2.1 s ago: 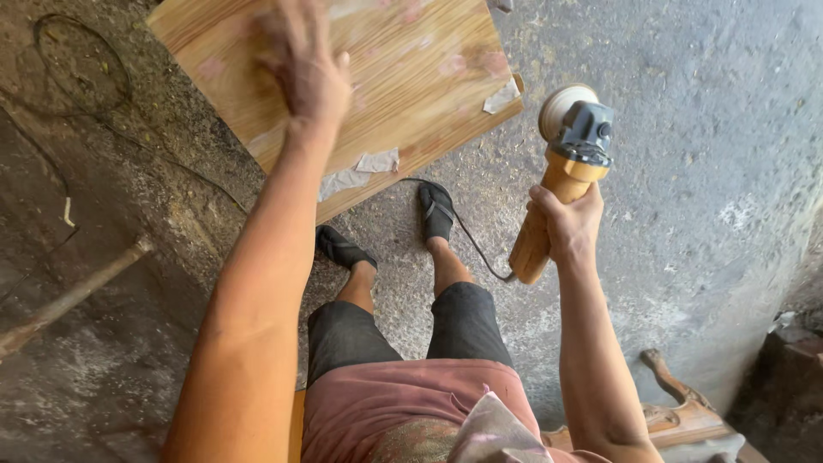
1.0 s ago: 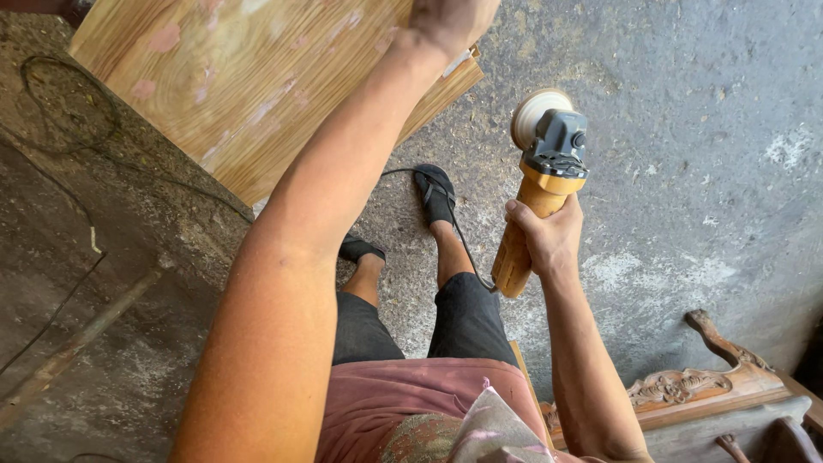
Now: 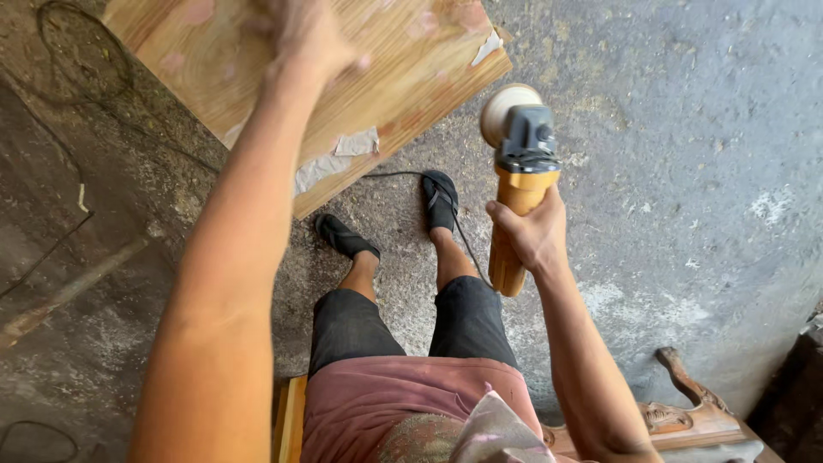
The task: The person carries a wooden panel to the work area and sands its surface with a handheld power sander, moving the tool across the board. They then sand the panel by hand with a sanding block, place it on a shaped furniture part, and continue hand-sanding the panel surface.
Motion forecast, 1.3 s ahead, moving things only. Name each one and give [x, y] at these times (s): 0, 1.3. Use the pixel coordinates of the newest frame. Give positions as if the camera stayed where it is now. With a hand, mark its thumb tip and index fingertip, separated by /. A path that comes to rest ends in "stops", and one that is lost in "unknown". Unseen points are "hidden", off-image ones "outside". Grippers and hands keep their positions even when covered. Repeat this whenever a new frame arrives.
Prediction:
light wooden panel with pink filler patches: [309, 58] [293, 32]
yellow corded power sander: [522, 184] [476, 129]
right hand: [486, 198]/[515, 170] [458, 153]/[484, 116]

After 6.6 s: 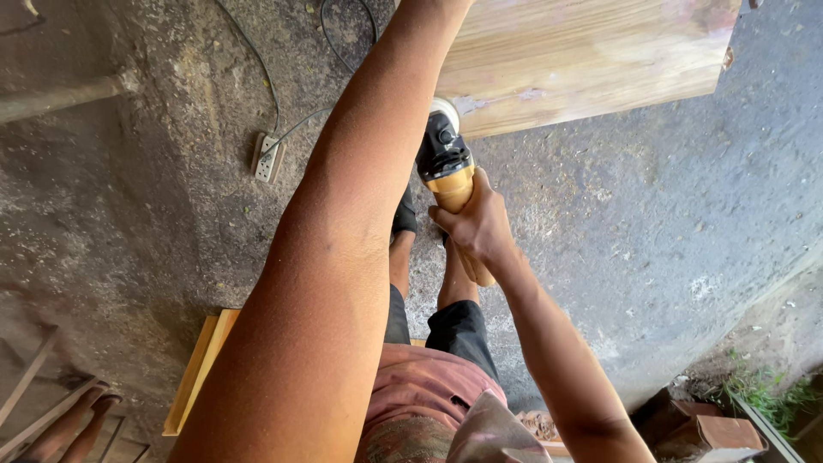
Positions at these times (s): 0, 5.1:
yellow corded power sander: [453, 190] [668, 112]
right hand: [458, 209]/[483, 177] [656, 134]/[685, 106]

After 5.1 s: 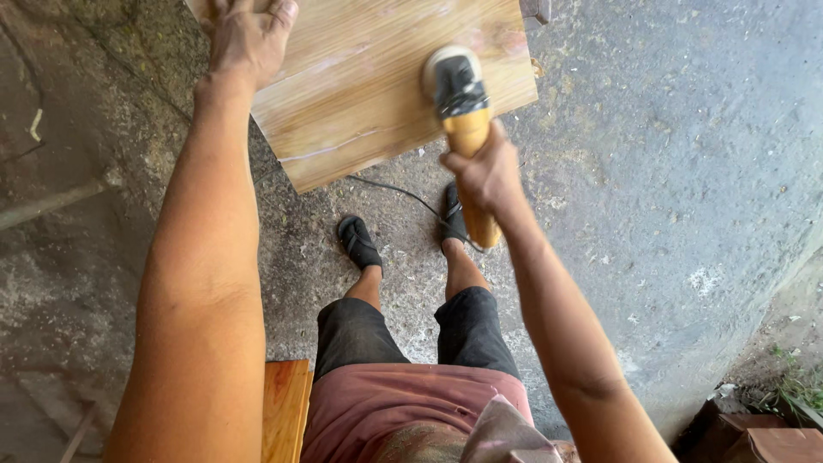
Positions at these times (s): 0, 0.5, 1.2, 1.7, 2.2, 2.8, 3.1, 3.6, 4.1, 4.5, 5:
light wooden panel with pink filler patches: [366, 51] [364, 43] outside outside outside outside outside outside [125, 83] [311, 112] [332, 83]
yellow corded power sander: [468, 139] [639, 183] [661, 235] [574, 168] [590, 137] [582, 139] [579, 132] [584, 192] [730, 245] [612, 226] [413, 190]
left hand: outside [465, 119]/[456, 51] outside outside outside outside outside outside [10, 185]/outside [283, 209]/[288, 200] [270, 161]/[282, 144]
right hand: [459, 159]/[486, 131] [614, 187]/[627, 173] [664, 266]/[626, 215] [599, 161]/[542, 129] [602, 148]/[549, 115] [601, 142]/[550, 102] [597, 131]/[547, 101] [621, 183]/[572, 157] [711, 263]/[685, 225] [589, 248]/[591, 219] [412, 219]/[431, 184]

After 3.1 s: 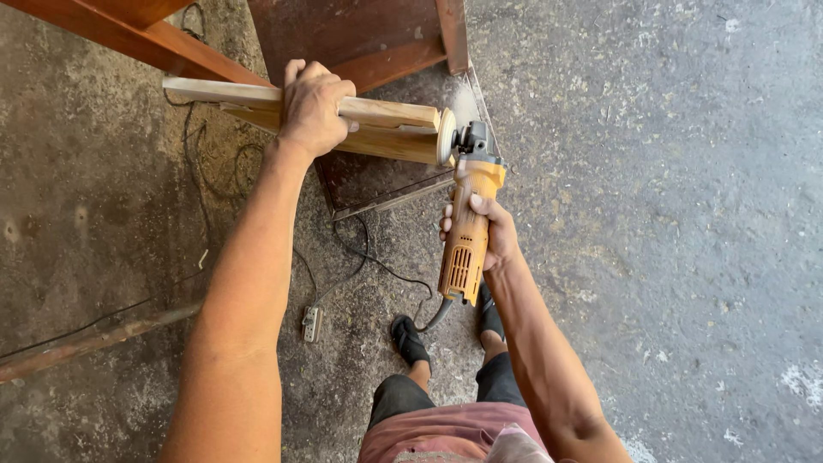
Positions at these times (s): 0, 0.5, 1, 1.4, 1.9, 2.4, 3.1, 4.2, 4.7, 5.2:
light wooden panel with pink filler patches: [319, 116] [309, 132] [268, 207] [359, 226] [370, 208] [374, 203] [375, 203] [377, 205] [379, 208] [378, 212]
yellow corded power sander: [471, 206] [497, 242] [594, 264] [528, 265] [420, 267] [456, 234] [446, 237] [435, 244] [447, 244] [468, 223]
left hand: [358, 125]/[351, 109] [358, 138]/[349, 122] [219, 248]/[206, 250] [338, 287]/[343, 285] [332, 255]/[341, 247] [343, 255]/[347, 252] [344, 257]/[350, 254] [344, 254]/[350, 251] [344, 255]/[350, 253] [336, 261]/[352, 254]
right hand: [473, 202]/[455, 194] [508, 231]/[491, 225] [579, 275]/[572, 258] [514, 280]/[521, 265] [419, 286]/[433, 263] [436, 249]/[448, 233] [437, 251]/[448, 232] [437, 254]/[448, 234] [437, 258]/[449, 241] [446, 241]/[458, 228]

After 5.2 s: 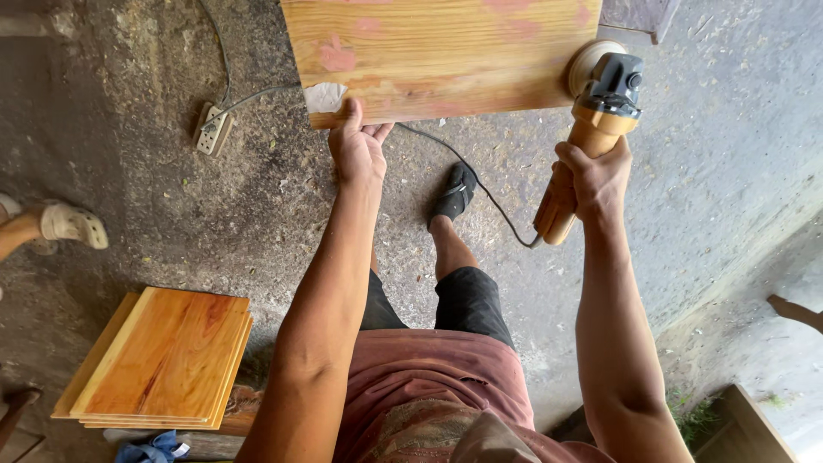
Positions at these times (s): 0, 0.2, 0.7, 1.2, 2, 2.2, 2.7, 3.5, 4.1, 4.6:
light wooden panel with pink filler patches: [440, 32] [444, 30] outside outside [377, 10] [373, 5] [382, 7] [381, 12] [384, 17] [397, 10]
yellow corded power sander: [592, 139] [501, 146] [351, 150] [348, 153] [344, 147] [368, 139] [366, 160] [358, 147] [341, 141] [380, 138]
left hand: [340, 91]/[358, 82] [255, 127]/[310, 101] [199, 131]/[279, 86] [190, 133]/[274, 89] [194, 134]/[273, 88] [194, 132]/[273, 89] [197, 130]/[273, 90] [199, 129]/[279, 89] [198, 129]/[280, 91] [205, 132]/[282, 92]
right hand: [543, 148]/[563, 133] [470, 161]/[490, 141] [341, 179]/[361, 147] [325, 179]/[344, 149] [329, 171]/[346, 142] [336, 164]/[355, 138] [341, 181]/[361, 153] [339, 176]/[360, 147] [335, 171]/[354, 141] [360, 162]/[376, 136]

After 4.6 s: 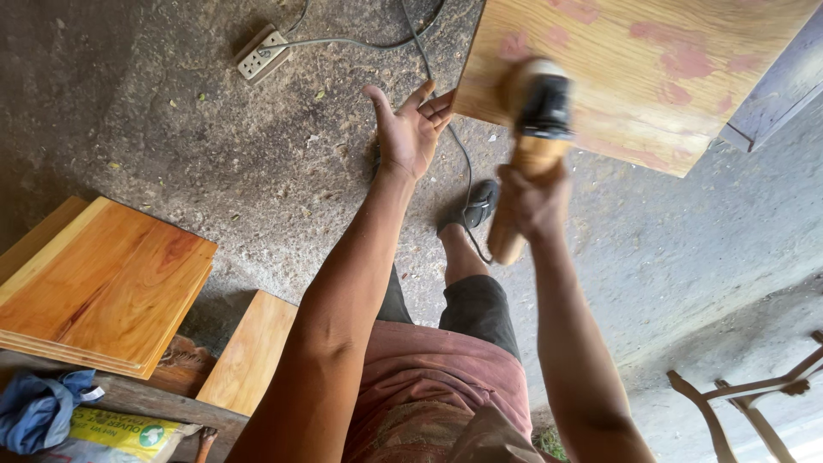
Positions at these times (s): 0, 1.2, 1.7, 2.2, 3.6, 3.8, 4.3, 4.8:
light wooden panel with pink filler patches: [624, 51] [615, 77] [610, 79] [612, 82] [638, 51] [635, 56] [634, 42] [626, 65]
yellow corded power sander: [534, 154] [591, 183] [653, 197] [485, 178] [497, 116] [579, 89] [669, 132] [704, 180]
left hand: [359, 80]/[444, 71] [369, 76]/[454, 73] [372, 63]/[448, 64] [370, 57]/[456, 57] [404, 58]/[486, 77] [408, 61]/[482, 78] [489, 73]/[478, 76] [501, 52]/[483, 62]
right hand: [506, 169]/[526, 150] [562, 193]/[584, 180] [614, 197]/[635, 184] [474, 203]/[502, 182] [487, 138]/[515, 113] [542, 116]/[570, 95] [637, 131]/[646, 127] [666, 177]/[681, 168]

